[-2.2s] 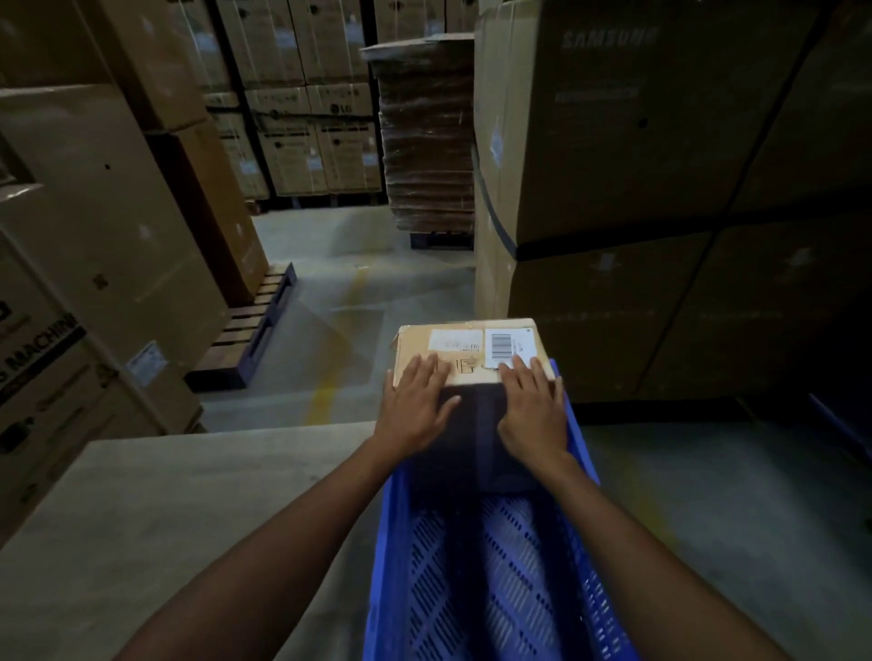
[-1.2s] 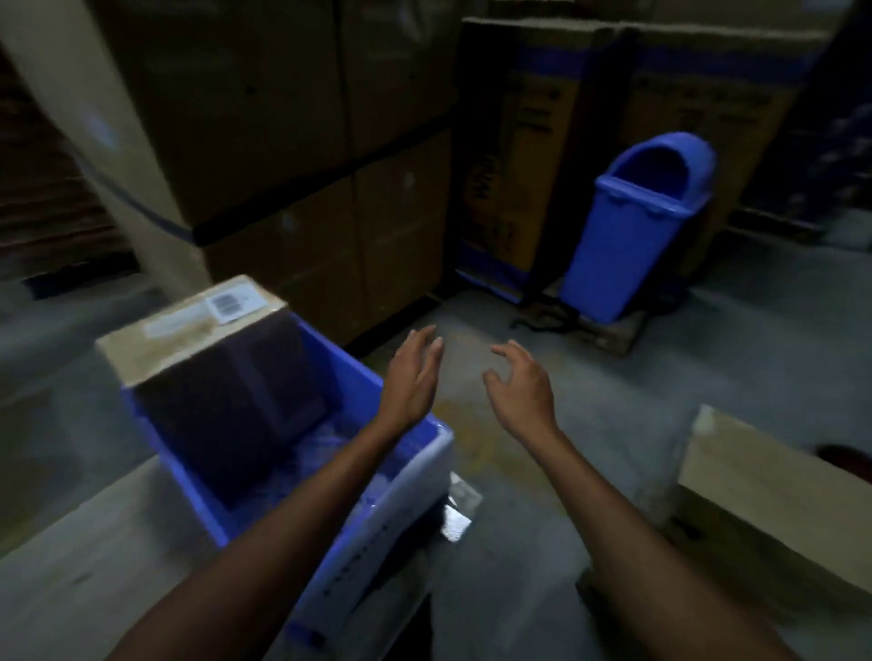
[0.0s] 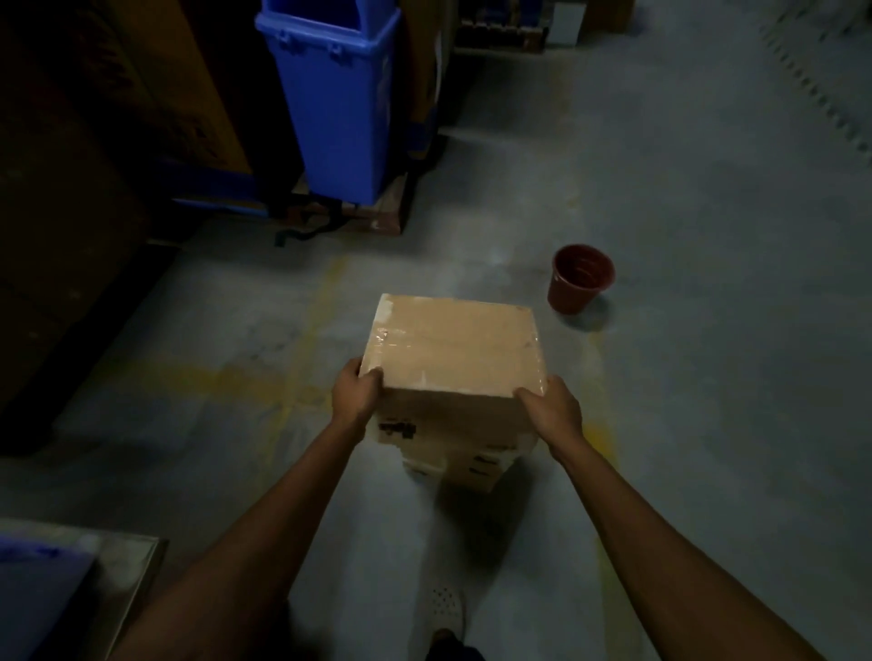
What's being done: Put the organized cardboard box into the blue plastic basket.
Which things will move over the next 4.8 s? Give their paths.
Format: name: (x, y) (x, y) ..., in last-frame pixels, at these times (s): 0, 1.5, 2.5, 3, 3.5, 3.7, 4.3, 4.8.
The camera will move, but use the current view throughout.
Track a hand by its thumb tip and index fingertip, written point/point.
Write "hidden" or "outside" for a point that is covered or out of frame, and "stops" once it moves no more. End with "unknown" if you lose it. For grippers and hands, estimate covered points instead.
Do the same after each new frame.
torn PICO cardboard box: (455, 365) hidden outside outside stops

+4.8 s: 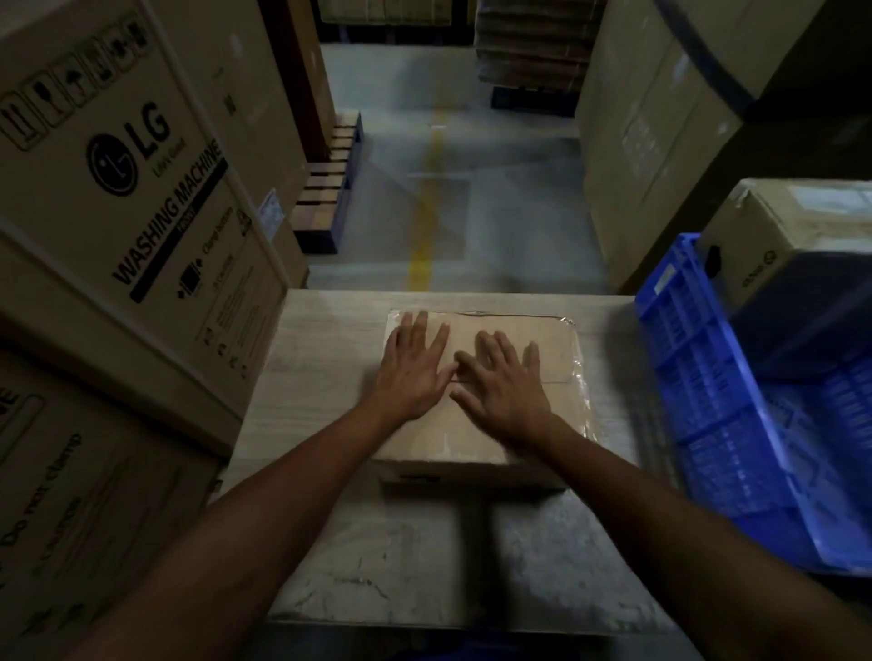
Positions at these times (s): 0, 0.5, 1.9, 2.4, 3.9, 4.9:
left hand: (456, 360)/(444, 320) (474, 352)/(469, 316) (472, 420)/(468, 402) (469, 426)/(464, 425) (517, 393)/(517, 363) (511, 358)/(515, 336)
right hand: (453, 385)/(463, 347) (475, 375)/(500, 325) (491, 420)/(498, 409) (491, 432)/(502, 417) (531, 403)/(554, 378) (524, 368)/(541, 333)

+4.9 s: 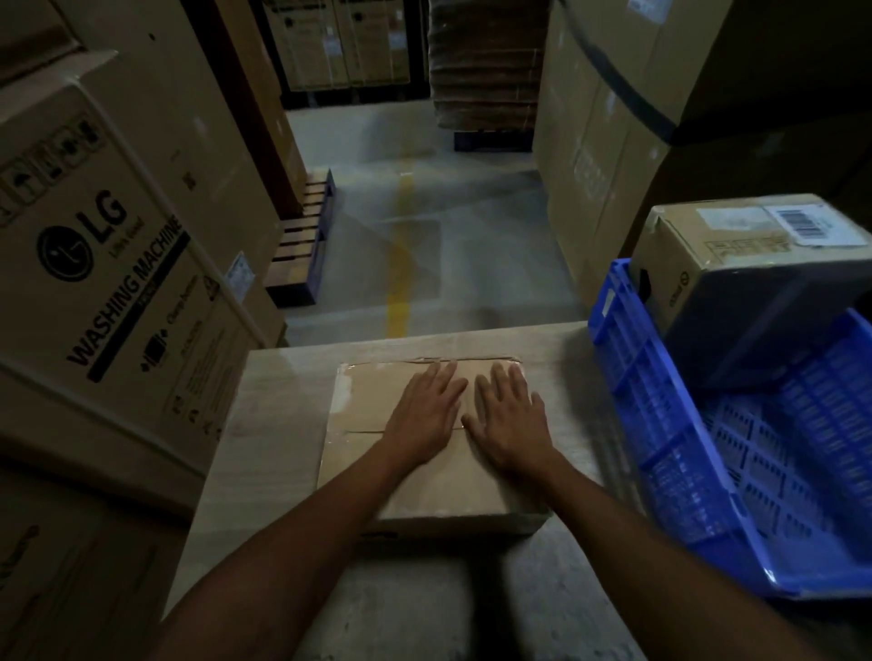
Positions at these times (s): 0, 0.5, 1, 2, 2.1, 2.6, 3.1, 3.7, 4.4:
torn PICO cardboard box: (433, 444) (433, 444) (435, 449) (430, 390) (424, 400) (418, 412) (422, 420) stops
left hand: (456, 401)/(460, 377) (430, 390)/(416, 357) (365, 398)/(335, 380) (307, 381)/(324, 390) (307, 384)/(330, 396) (326, 402)/(326, 384) (387, 437)/(380, 373) (361, 400)/(366, 380) (422, 403)/(417, 358)
right hand: (468, 410)/(484, 372) (463, 409)/(493, 361) (483, 417)/(525, 380) (496, 409)/(538, 381) (496, 422)/(531, 398) (489, 423)/(513, 376) (413, 425)/(421, 416) (372, 417)/(382, 373) (422, 401)/(428, 366)

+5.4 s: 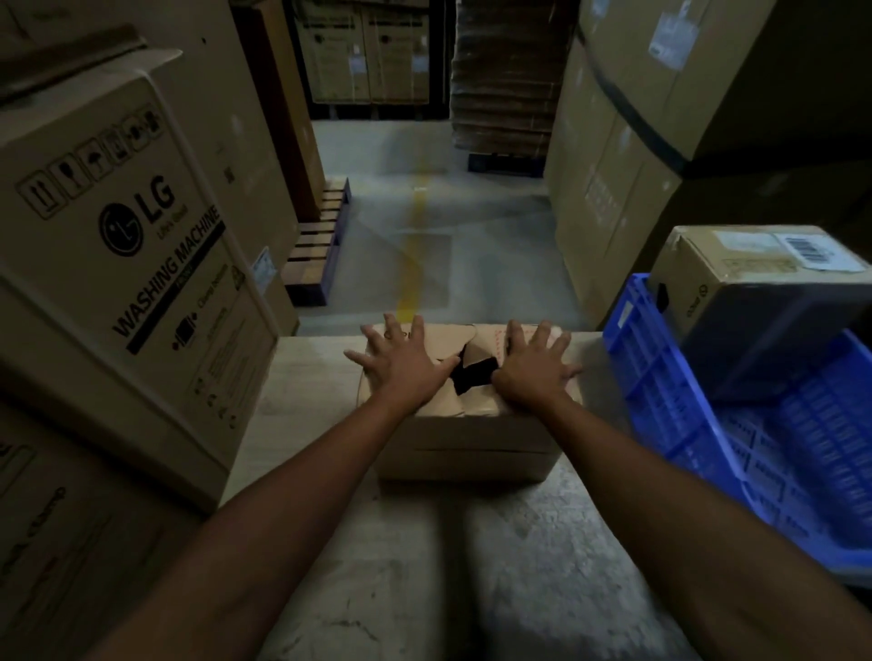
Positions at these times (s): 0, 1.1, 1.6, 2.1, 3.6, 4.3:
torn PICO cardboard box: (470, 398) (442, 418) stops
left hand: (459, 355)/(415, 315) (378, 428)/(361, 434) (408, 455)/(397, 415) (415, 435)/(405, 400) (417, 385)/(405, 350) (365, 323)/(349, 336)
right hand: (493, 372)/(514, 320) (490, 423)/(511, 429) (427, 456)/(439, 424) (416, 444)/(425, 410) (432, 397)/(442, 357) (509, 338)/(524, 332)

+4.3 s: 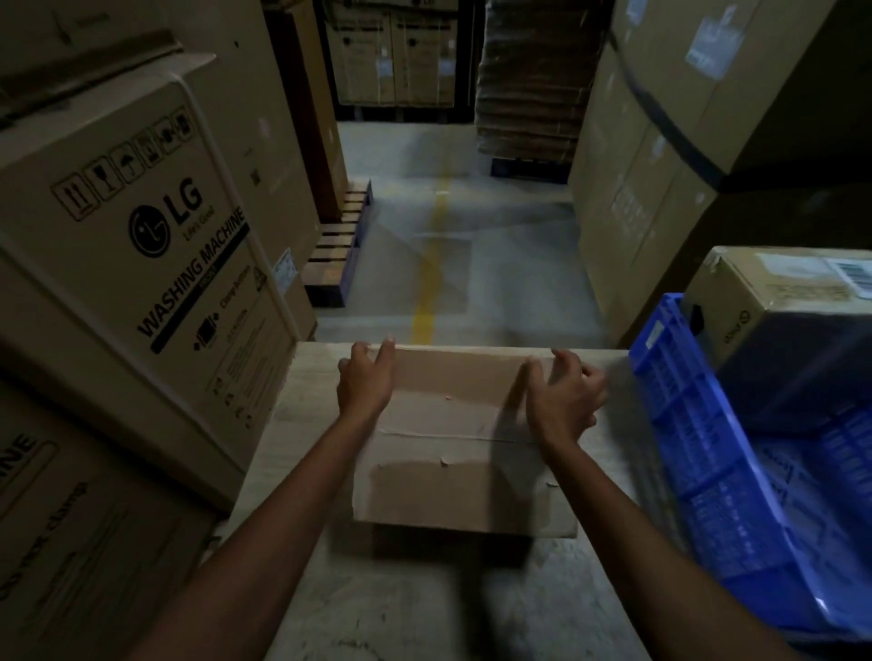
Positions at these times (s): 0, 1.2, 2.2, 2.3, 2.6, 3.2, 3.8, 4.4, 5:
torn PICO cardboard box: (463, 439) (460, 430) (460, 430) (460, 430) (460, 430) (460, 430) (478, 412) (459, 444) (484, 422)
left hand: (387, 336)/(369, 348) (416, 426)/(408, 414) (462, 414)/(454, 375) (460, 412)/(453, 375) (461, 413)/(463, 377) (439, 397)/(396, 355) (418, 378)/(374, 367) (389, 312)/(409, 333) (430, 388)/(431, 357)
right hand: (535, 359)/(551, 353) (423, 446)/(436, 429) (483, 393)/(503, 358) (482, 392)/(506, 359) (478, 412)/(505, 366) (497, 408)/(545, 378) (537, 346)/(556, 338) (506, 329)/(499, 336) (526, 408)/(530, 384)

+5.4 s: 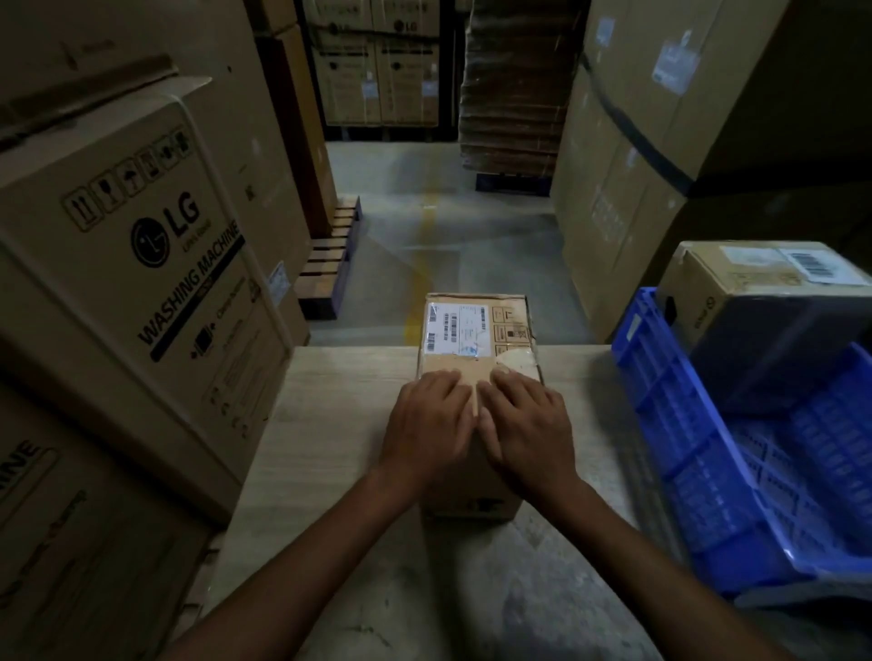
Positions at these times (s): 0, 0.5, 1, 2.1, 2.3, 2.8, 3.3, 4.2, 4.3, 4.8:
torn PICO cardboard box: (476, 402) (476, 402) (476, 402) (475, 411) (466, 419) (458, 440) (460, 427) (455, 402) stops
left hand: (471, 405)/(467, 399) (476, 350)/(472, 330) (474, 332)/(469, 303) (389, 311)/(424, 332) (389, 353)/(422, 370) (390, 401)/(426, 419) (415, 350)/(453, 369) (394, 383)/(394, 373) (426, 402)/(421, 379) (452, 390)/(450, 360)
right hand: (481, 408)/(489, 394) (480, 360)/(493, 351) (481, 337)/(487, 310) (566, 326)/(522, 347) (546, 360)/(511, 381) (528, 402)/(500, 430) (527, 359)/(485, 380) (525, 377)/(513, 383) (497, 386)/(504, 367) (459, 387)/(470, 363)

